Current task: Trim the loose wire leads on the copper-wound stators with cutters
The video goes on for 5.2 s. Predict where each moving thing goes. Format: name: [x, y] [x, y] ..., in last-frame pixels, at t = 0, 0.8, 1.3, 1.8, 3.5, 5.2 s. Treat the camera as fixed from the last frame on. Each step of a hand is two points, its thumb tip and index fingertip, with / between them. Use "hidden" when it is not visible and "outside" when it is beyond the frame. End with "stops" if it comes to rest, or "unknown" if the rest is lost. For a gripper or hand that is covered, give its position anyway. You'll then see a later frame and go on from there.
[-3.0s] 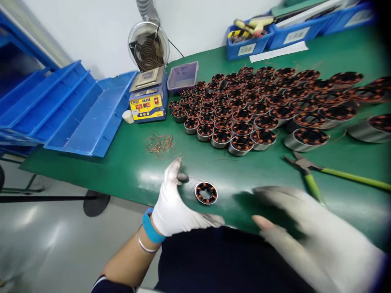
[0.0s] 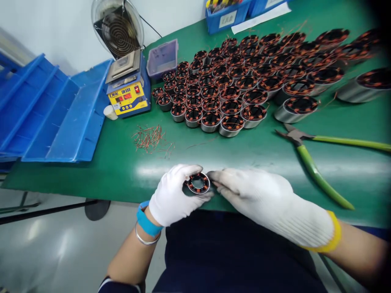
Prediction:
copper-wound stator: [198, 184] [206, 190] [208, 186] [205, 185] [231, 230] [167, 177]
left hand: [216, 197]/[201, 170] [209, 188]/[211, 181] [213, 184]/[210, 182] [206, 190]/[191, 155] unknown

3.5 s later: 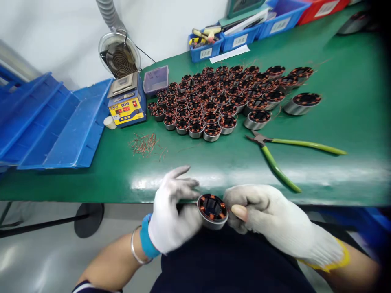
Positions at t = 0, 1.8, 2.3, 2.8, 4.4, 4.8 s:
copper-wound stator: [213, 211] [162, 176] [158, 172] [159, 171] [160, 172] [157, 177]
green-handled cutters: [263, 142] [263, 142] [225, 158] [181, 177] [175, 172] [179, 167]

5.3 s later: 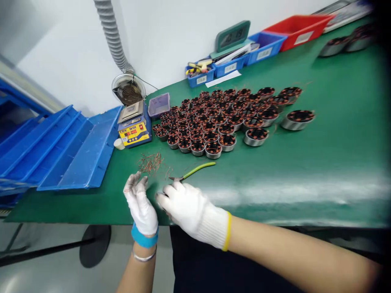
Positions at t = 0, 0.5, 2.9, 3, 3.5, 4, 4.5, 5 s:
copper-wound stator: [257, 136] [257, 136] [181, 205] stops
left hand: [138, 186]/[135, 177] [209, 174]/[203, 159] [192, 213]/[167, 176] [191, 208]/[164, 176] [196, 214]/[153, 176] [194, 212]/[157, 173] [194, 216]/[161, 173] [194, 220]/[168, 176]
right hand: [170, 205]/[165, 200] [307, 166]/[320, 141] unknown

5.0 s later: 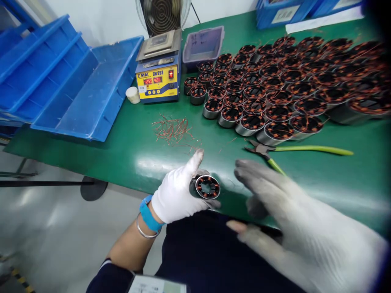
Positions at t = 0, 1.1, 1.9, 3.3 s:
copper-wound stator: [207, 188] [217, 197] [216, 192] [254, 243]
left hand: [221, 207]/[201, 150] [217, 195]/[224, 192] [216, 195]/[208, 155] [267, 284]/[252, 233]

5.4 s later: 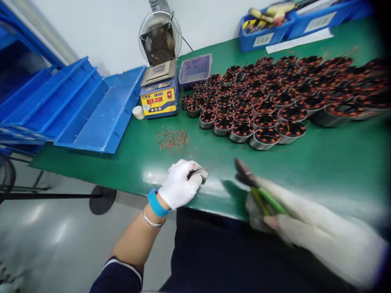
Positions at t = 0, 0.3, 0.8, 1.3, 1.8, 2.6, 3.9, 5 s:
copper-wound stator: outside outside outside outside outside [205, 198] [207, 191] [206, 193]
green-handled cutters: hidden [229, 191] [221, 183] [277, 163] stops
left hand: [199, 175]/[203, 179] [201, 173]/[205, 179] [201, 169]/[198, 164] [161, 154]/[162, 146] [188, 163]/[181, 154] [217, 243]/[187, 164] [217, 201]/[186, 151] [210, 208]/[188, 150]

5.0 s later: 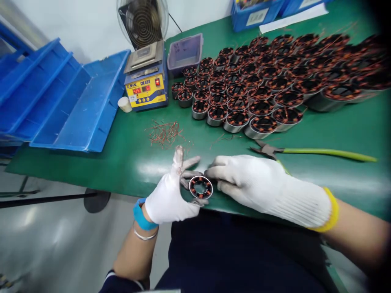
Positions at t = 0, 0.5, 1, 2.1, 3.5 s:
copper-wound stator: [200, 188] [199, 188] [199, 187] [199, 188] [213, 198]
left hand: [204, 204]/[179, 145] [199, 200]/[186, 147] [199, 203]/[194, 152] [199, 203]/[199, 158] [216, 196]/[215, 194]
right hand: [218, 178]/[208, 179] [220, 179]/[202, 172] [232, 195]/[219, 167] [228, 197]/[225, 165] [221, 196]/[223, 198]

